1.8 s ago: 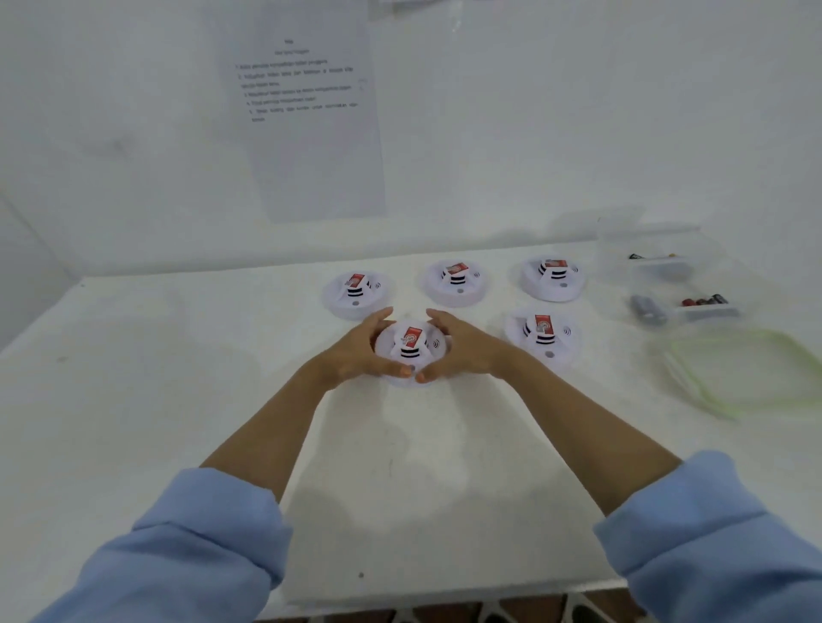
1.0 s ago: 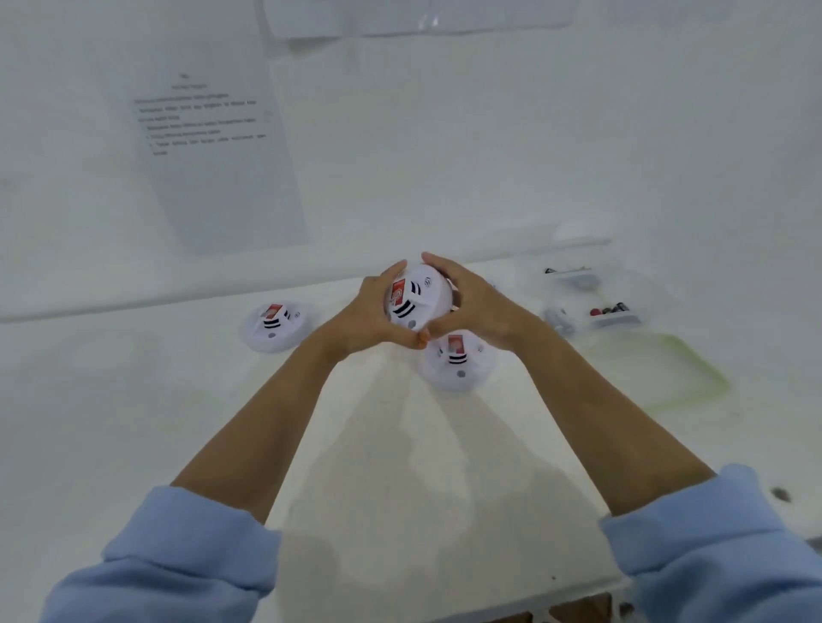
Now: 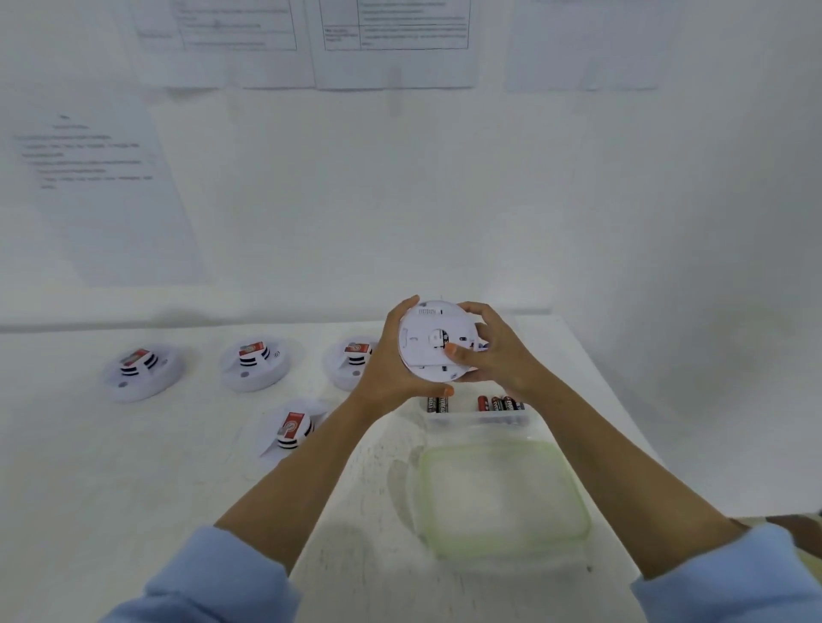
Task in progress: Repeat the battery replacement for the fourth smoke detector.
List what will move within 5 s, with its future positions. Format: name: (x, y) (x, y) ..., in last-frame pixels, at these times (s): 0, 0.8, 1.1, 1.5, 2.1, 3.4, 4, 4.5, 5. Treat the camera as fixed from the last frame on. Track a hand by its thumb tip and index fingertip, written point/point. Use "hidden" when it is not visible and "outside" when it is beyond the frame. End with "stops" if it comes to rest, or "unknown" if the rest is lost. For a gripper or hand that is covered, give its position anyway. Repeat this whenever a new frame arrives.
white round smoke detector: (438, 340) (430, 338) (431, 343) (433, 337) (425, 353) (422, 358) (424, 341) (427, 333) (419, 333)
white mounting plate: (439, 339) (432, 337) (433, 341) (439, 336) (450, 358) (487, 490) stops
red and black AA battery: hidden hidden hidden hidden hidden (437, 358) (441, 341) (444, 341) (453, 402)
black Eveready AA battery: hidden hidden hidden hidden hidden (449, 359) (453, 348) (456, 339) (438, 333)
left hand: (452, 394)/(423, 308) (440, 384)/(425, 308) (440, 388)/(426, 310) (443, 382)/(430, 306) (446, 406)/(440, 323) (428, 413)/(416, 327) (438, 386)/(422, 312) (435, 383)/(420, 307) (430, 382)/(407, 302)
right hand: (443, 346)/(451, 312) (442, 365)/(430, 313) (444, 372)/(428, 316) (446, 362)/(429, 310) (462, 390)/(446, 331) (435, 370)/(429, 341) (441, 342)/(444, 339) (441, 359)/(432, 328) (447, 358)/(459, 340)

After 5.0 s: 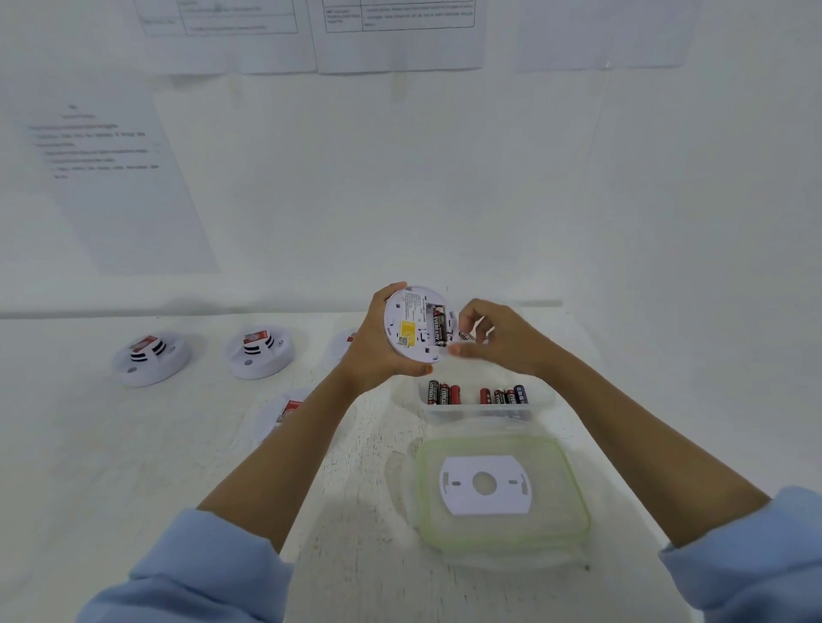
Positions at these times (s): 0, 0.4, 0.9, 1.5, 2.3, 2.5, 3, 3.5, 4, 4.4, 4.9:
white round smoke detector: (420, 324) (431, 327) (430, 326) (416, 304) (425, 305) (433, 305) (434, 307) (431, 287) (431, 295) (423, 296) (431, 296)
black Eveready AA battery: (439, 325) (449, 328) (453, 323) (467, 396) stops
black Eveready AA battery: hidden hidden hidden (466, 335) (465, 291) (445, 302) (449, 305) (441, 285) (442, 295) (434, 296) (442, 297)
blue and yellow AA battery: hidden hidden hidden hidden (486, 335) (486, 335) (486, 335) (486, 335) (477, 302) (468, 271) (452, 286)
left hand: (430, 374)/(408, 293) (445, 373)/(422, 294) (446, 375)/(421, 295) (429, 353)/(402, 278) (439, 348)/(411, 281) (446, 351)/(419, 281) (452, 354)/(422, 281) (442, 335)/(415, 265) (444, 340)/(418, 271) (437, 341)/(411, 273) (444, 343)/(416, 270)
right hand: (446, 350)/(460, 332) (442, 325)/(450, 313) (446, 316)/(452, 303) (481, 316)/(478, 313) (460, 284)/(456, 280) (437, 306)/(442, 288) (448, 320)/(445, 293) (450, 278)/(452, 264) (485, 336)/(485, 332) (472, 276)/(471, 260) (439, 280)/(447, 266)

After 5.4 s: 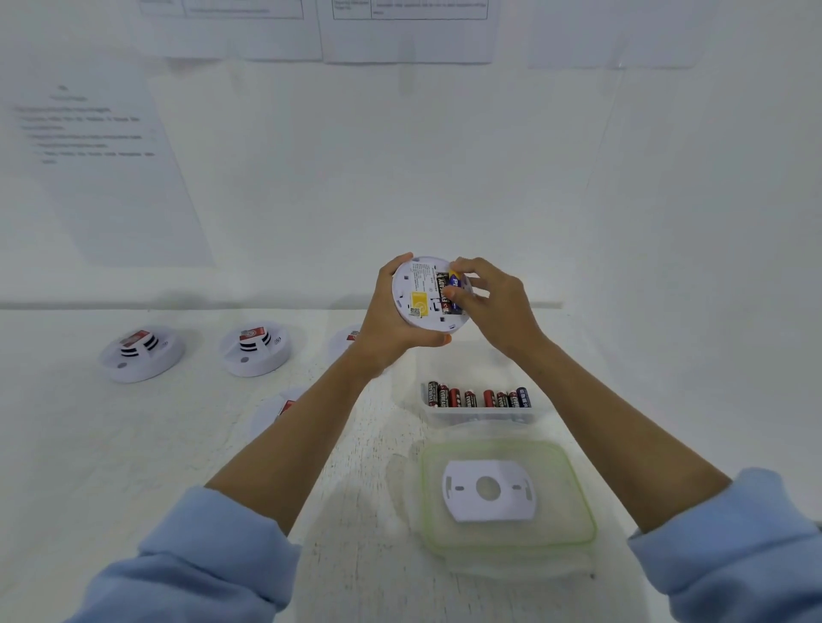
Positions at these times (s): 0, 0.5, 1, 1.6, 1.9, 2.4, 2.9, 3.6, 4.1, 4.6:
white round smoke detector: (430, 295) (433, 302) (430, 372) (418, 436) (414, 415) (435, 348) (445, 325) (438, 319) (422, 323) (185, 380)
white mounting plate: (488, 489) (488, 489) (488, 489) (478, 492) (515, 406) (438, 344) (448, 322) (440, 316) hidden hidden
black Eveready AA battery: (443, 294) (445, 301) (442, 371) (431, 434) (427, 413) hidden hidden hidden hidden hidden
blue and yellow AA battery: (455, 290) (456, 302) (456, 380) (447, 450) (442, 428) hidden hidden hidden hidden hidden
left hand: (446, 344)/(417, 267) (451, 352)/(421, 272) (449, 440)/(414, 333) (430, 512)/(399, 390) (428, 491)/(394, 374) (452, 401)/(428, 309) (452, 378)/(435, 292) (461, 370)/(427, 288) (443, 360)/(407, 266) (172, 403)/(175, 341)
right hand: (450, 284)/(450, 268) (461, 296)/(451, 277) (467, 367)/(463, 332) (490, 531)/(474, 462) (520, 444)/(511, 378) (437, 375)/(424, 315) (449, 350)/(431, 297) (435, 341)/(435, 294) (418, 334)/(434, 271) (170, 411)/(207, 341)

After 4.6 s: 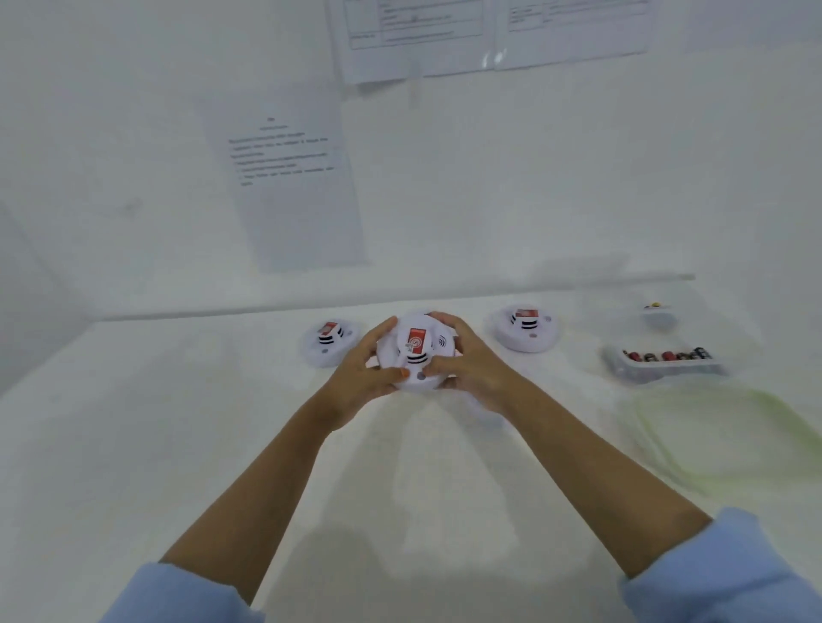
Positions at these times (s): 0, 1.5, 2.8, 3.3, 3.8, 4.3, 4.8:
white round smoke detector: (416, 351) (360, 385) stops
left hand: (410, 370)/(400, 319) (354, 401)/(353, 353) stops
right hand: (418, 375)/(424, 318) (359, 404)/(386, 356) (368, 398)/(364, 361) stops

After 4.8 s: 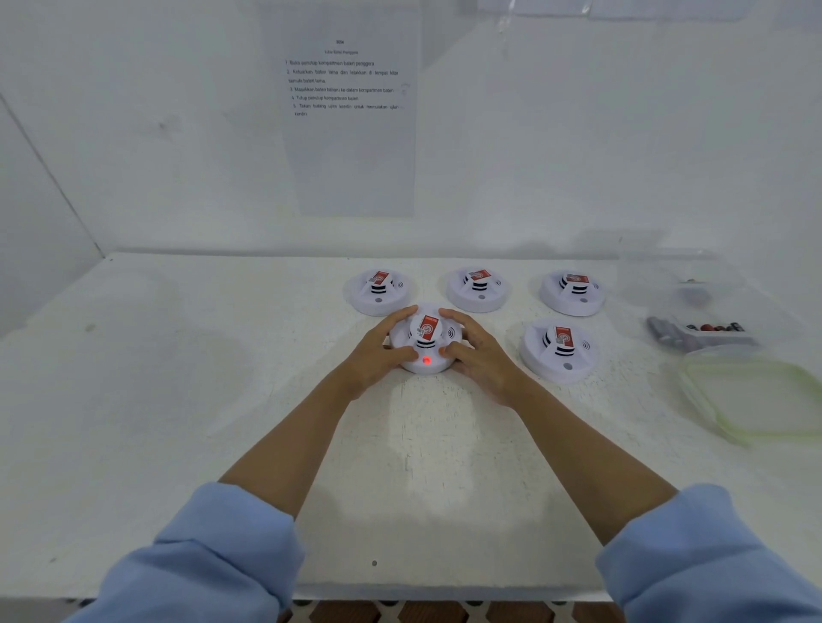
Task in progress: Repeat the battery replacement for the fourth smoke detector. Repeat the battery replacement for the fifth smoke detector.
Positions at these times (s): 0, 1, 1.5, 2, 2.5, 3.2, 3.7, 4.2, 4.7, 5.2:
white round smoke detector: (379, 290) (379, 290) (379, 290) (379, 289) (399, 274) (617, 246) (678, 249) (699, 256) (692, 256) (689, 255)
white mounting plate: hidden hidden hidden hidden hidden hidden (676, 248) (694, 254) stops
left hand: (420, 346)/(416, 308) (440, 356)/(428, 319) (393, 320)/(385, 283) (369, 324)/(362, 271) (398, 308)/(384, 256) (632, 287)/(599, 203) (690, 293)/(664, 220) (727, 294)/(674, 228) (718, 295)/(675, 229) (694, 296)/(678, 228)
right hand: (439, 346)/(435, 314) (447, 356)/(447, 324) (431, 313)/(439, 281) (387, 317)/(403, 269) (403, 301)/(415, 254) (628, 270)/(620, 211) (690, 251)/(682, 226) (706, 264)/(707, 226) (700, 280)/(685, 234) (704, 276)/(679, 227)

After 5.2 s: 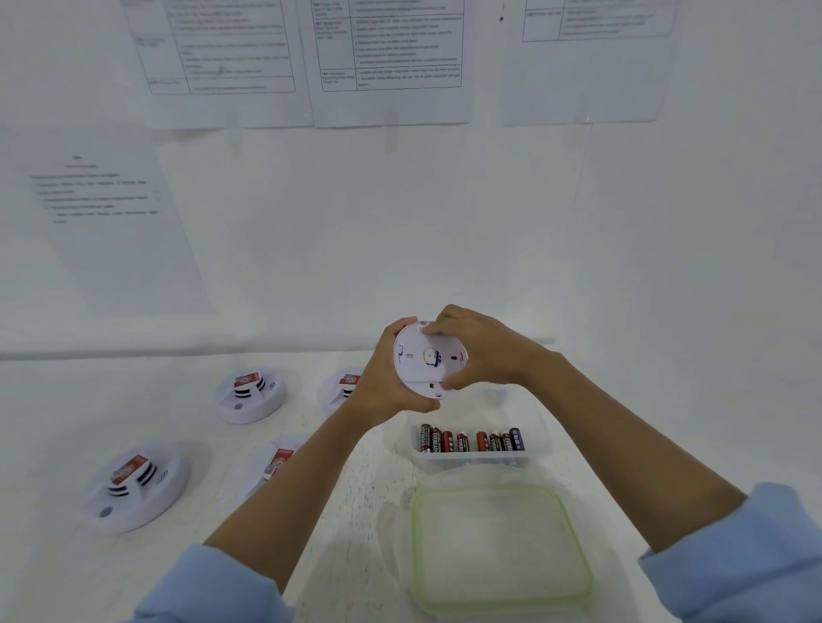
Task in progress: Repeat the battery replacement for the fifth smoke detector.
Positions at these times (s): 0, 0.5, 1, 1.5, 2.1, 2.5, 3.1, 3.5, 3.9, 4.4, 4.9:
white round smoke detector: (429, 358) (427, 369) (413, 409) (429, 436) (426, 379) (428, 378) (430, 370) (431, 364) (424, 349) (420, 348) (428, 343)
white mounting plate: (433, 357) (449, 365) (475, 501) (471, 533) stops
blue and yellow AA battery: hidden hidden (427, 408) (444, 427) (442, 379) (444, 386) (483, 446) hidden hidden hidden hidden
black AA battery: hidden hidden (442, 433) (462, 460) (460, 408) (459, 382) (447, 375) (450, 366) (462, 414) stops
left hand: (438, 405)/(421, 328) (445, 415)/(422, 336) (431, 470)/(396, 371) (451, 501)/(410, 390) (440, 430)/(409, 349) (446, 427)/(414, 345) (450, 415)/(416, 337) (450, 407)/(416, 331) (444, 391)/(407, 317) stops
right hand: (439, 384)/(422, 327) (461, 398)/(444, 342) (501, 542)/(466, 471) (441, 454)/(433, 400) (449, 391)/(441, 372) (440, 413)/(439, 374) (440, 358)/(450, 359) (446, 351)/(461, 347) (478, 377)/(478, 379) (486, 370)/(482, 369) (436, 336)/(439, 338)

